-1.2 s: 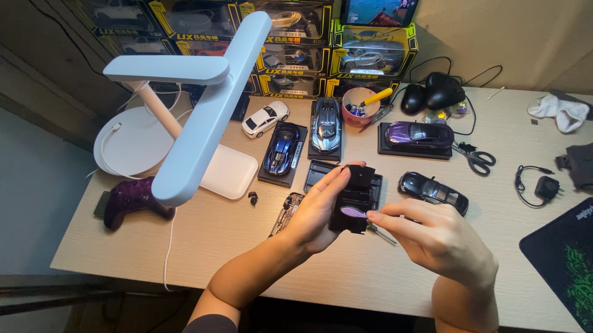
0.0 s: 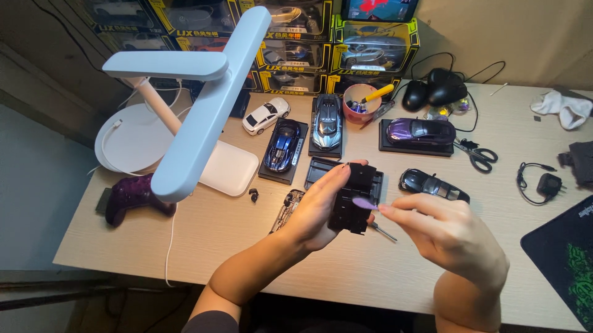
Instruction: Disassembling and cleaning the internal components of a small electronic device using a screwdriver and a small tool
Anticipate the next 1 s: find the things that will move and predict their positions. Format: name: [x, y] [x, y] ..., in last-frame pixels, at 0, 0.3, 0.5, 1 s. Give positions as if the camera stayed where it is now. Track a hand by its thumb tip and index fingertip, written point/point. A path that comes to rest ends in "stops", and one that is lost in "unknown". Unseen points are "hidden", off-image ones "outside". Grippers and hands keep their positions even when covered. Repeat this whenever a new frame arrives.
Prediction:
black model car interior part: [354, 198] [352, 197] [351, 196] [317, 224]
small purple cleaning brush: [367, 204] [370, 207] [367, 214] [444, 217]
left hand: [348, 169]/[365, 165] [348, 170]/[364, 164] [346, 168]/[360, 162] [336, 237]/[330, 206]
right hand: [398, 219]/[384, 209] [402, 222]/[387, 211] [399, 227]/[382, 216] [471, 232]/[466, 226]

